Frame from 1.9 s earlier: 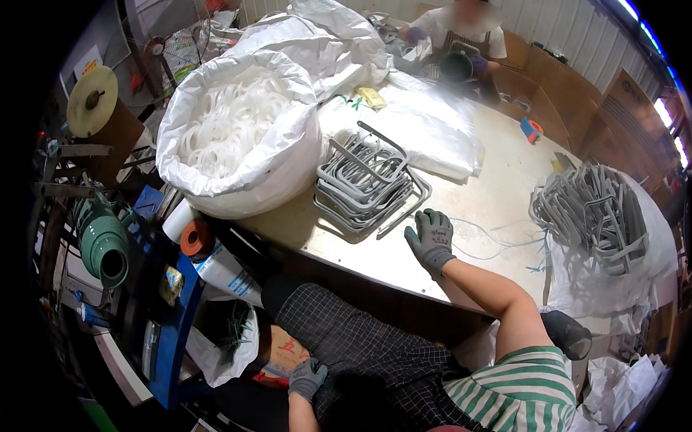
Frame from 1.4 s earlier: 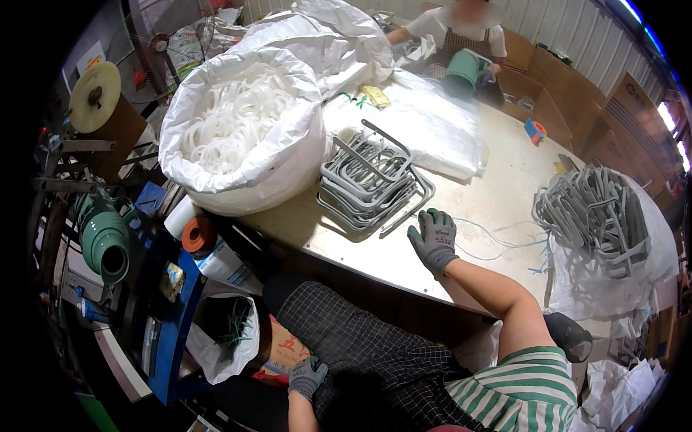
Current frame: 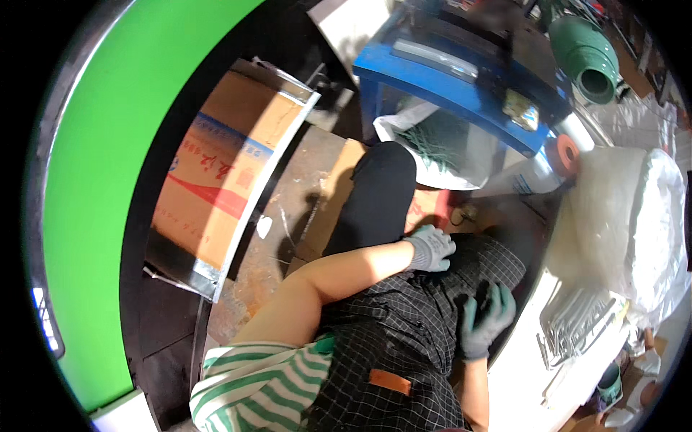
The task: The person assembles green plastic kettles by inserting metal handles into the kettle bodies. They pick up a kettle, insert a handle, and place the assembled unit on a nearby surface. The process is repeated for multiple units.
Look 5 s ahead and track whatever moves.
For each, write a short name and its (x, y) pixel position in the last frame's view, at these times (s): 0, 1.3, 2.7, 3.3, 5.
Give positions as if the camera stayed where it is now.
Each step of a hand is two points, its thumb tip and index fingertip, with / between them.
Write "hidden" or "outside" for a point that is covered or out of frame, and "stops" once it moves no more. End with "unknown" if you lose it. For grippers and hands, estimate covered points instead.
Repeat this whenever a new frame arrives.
white sack of green plastic scraps: (438, 149) (422, 169) (423, 179) (435, 175) (446, 163)
left hand: (445, 265)/(443, 250) (409, 161)/(406, 158) (441, 146)/(441, 140) (418, 135)/(419, 130) (396, 153)/(398, 152)
right hand: (477, 303)/(498, 289) (429, 186)/(424, 193) (464, 142)/(473, 143) (478, 140)/(488, 140) (508, 127)/(499, 129)

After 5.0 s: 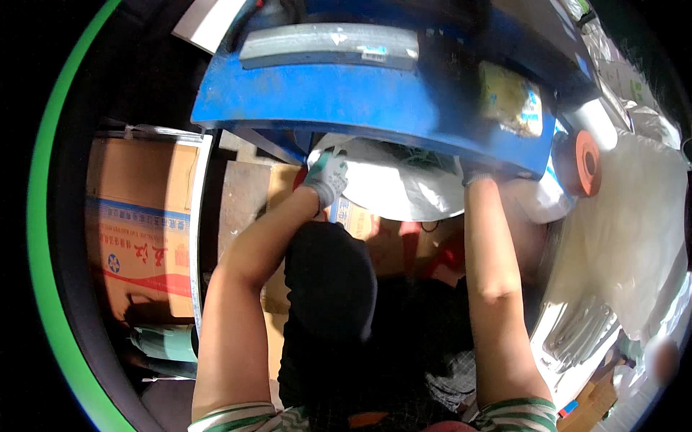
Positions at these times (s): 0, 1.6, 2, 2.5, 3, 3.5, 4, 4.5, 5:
green plastic kettle body: (165, 343) (170, 317) (197, 307) (473, 371) (405, 410) (407, 386) (393, 382) (443, 337) (409, 383)
white sack of green plastic scraps: (395, 178) (443, 231) stops
left hand: (327, 171)/(330, 166) (165, 332)/(174, 312) (257, 410)/(217, 362) (386, 368)/(372, 373) outside (385, 421)/(404, 409) (389, 426)/(397, 424) (454, 377)/outside (422, 419)/(436, 419)
right hand: (476, 100)/(461, 100) (386, 397)/(383, 380) outside/(509, 410) outside/(561, 372) outside/(434, 417) (390, 431)/(423, 413) (374, 420)/(407, 401) (413, 374)/(478, 351) (510, 418)/(523, 400)

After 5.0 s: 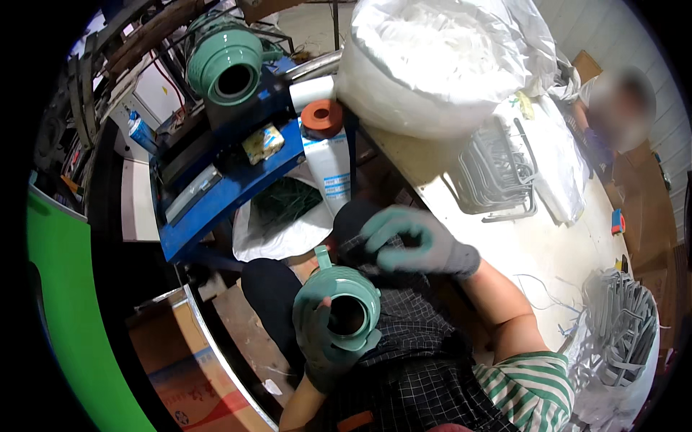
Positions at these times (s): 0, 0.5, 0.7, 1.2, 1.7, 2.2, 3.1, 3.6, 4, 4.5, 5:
green plastic kettle body: (338, 306) (332, 301) (329, 299) (320, 288) (324, 288) (325, 286) (329, 303) (329, 303) (346, 290) (340, 295) (348, 289)
small blue and white sticker: hidden hidden hidden hidden hidden hidden (333, 179) (293, 246) (290, 258) (286, 275) (306, 237)
white plastic ring: hidden hidden hidden (308, 278) hidden hidden (325, 319) (325, 319) hidden hidden hidden
left hand: (372, 327)/(326, 295) (366, 316)/(326, 294) (355, 309)/(322, 286) (334, 312)/(316, 292) (319, 311)/(302, 287) (302, 305)/(298, 288) (332, 179)/(328, 170) (290, 255)/(288, 250) (385, 314)/(383, 306) (280, 289)/(280, 280) (288, 285)/(260, 273)
right hand: (390, 261)/(378, 240) (434, 64)/(447, 67) (427, 79)/(436, 82) (339, 321)/(325, 298) (340, 318)/(331, 303) (343, 324)/(331, 304) (348, 180)/(346, 167) (406, 213)/(396, 214) (443, 316)/(419, 300) (427, 351)/(430, 277) (454, 314)/(431, 281)

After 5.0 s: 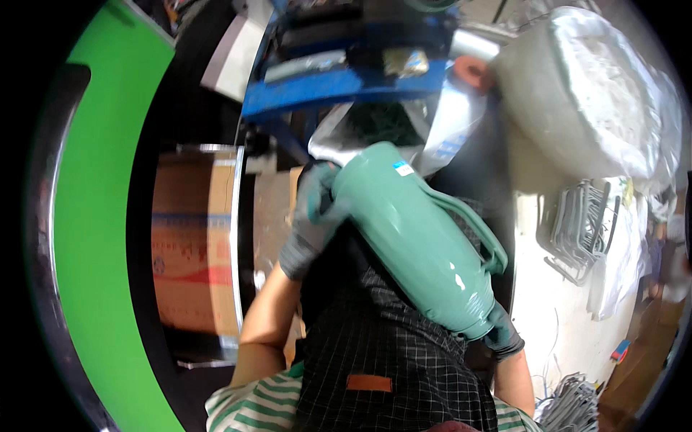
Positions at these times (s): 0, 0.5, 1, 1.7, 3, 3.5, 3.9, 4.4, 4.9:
green plastic kettle body: (430, 4) outside (306, 118) (357, 256) (406, 273) (368, 272) (372, 293) (376, 285) (407, 303)
green plastic kettle body: (416, 240) (505, 201) (512, 163) outside stops
gray U-shaped handle: hidden hidden hidden hidden (492, 283) (332, 160) (369, 168) (363, 163) (360, 223)
left hand: (356, 202)/(336, 176) (452, 43)/(434, 4) (291, 217)/(276, 224) (356, 284)/(346, 278) (401, 235)/(418, 200) (318, 175)/(335, 178) (367, 182)/(375, 193) (321, 221)/(326, 213) (374, 370)/(377, 333)
right hand: (484, 321)/(476, 278) (503, 309)/(508, 264) (538, 272)/(547, 223) outside (599, 265)/(588, 247) (395, 315)/(417, 254) (425, 311)/(439, 268) (428, 217)/(424, 205) (414, 279)/(415, 241)

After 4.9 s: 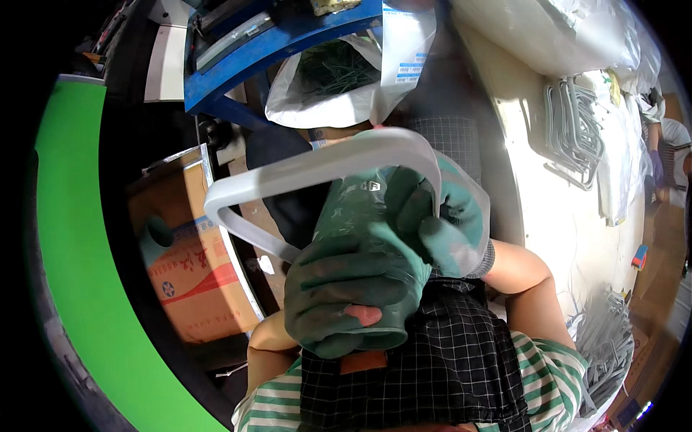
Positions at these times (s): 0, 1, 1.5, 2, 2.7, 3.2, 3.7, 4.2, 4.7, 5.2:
green plastic kettle body: (368, 243) (638, 238) (688, 210) stops
green plastic kettle body: (154, 240) (154, 240) (154, 240) (154, 240) (111, 320) (364, 145) (382, 196) (361, 189) (362, 191) (358, 122)
left hand: (386, 334)/(376, 288) (348, 162)/(364, 148) (267, 137)/(248, 124) (239, 257)/(238, 274) (207, 271)/(215, 256) (304, 268)/(299, 203) (391, 217)/(394, 184) (371, 233)/(367, 211) (375, 231)/(367, 198) (380, 165)/(334, 104)
right hand: (405, 212)/(395, 167) (630, 237)/(628, 228) (405, 164)/(405, 145) (378, 194)/(376, 185) (371, 195)/(374, 185) (454, 100)/(413, 13) (367, 207)/(382, 153) (357, 217)/(355, 165) (347, 213)/(348, 161) (361, 167)/(360, 84)

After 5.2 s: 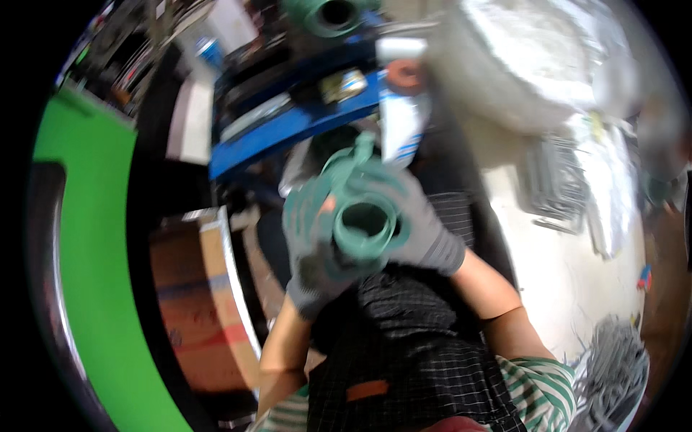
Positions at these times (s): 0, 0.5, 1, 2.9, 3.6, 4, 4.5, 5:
green plastic kettle body: (359, 205) (386, 262) (386, 260) (365, 236) (377, 233) (373, 234) (381, 229) (377, 243)
white plastic ring: hidden hidden (528, 43) (367, 231) hidden hidden hidden (366, 259)
left hand: (376, 246)/(335, 202) (409, 279)/(387, 237) (392, 260)/(379, 235) (356, 256)/(360, 229) (355, 259)/(356, 237) (353, 264)/(354, 240) (356, 249)/(362, 231) (400, 163)/(397, 143)
right hand: (360, 249)/(354, 183) (514, 113)/(512, 112) (521, 33)/(524, 35) (391, 269)/(378, 257) (370, 284)/(364, 264) (376, 286)/(365, 271) (382, 280)/(374, 261) (405, 148)/(398, 154)

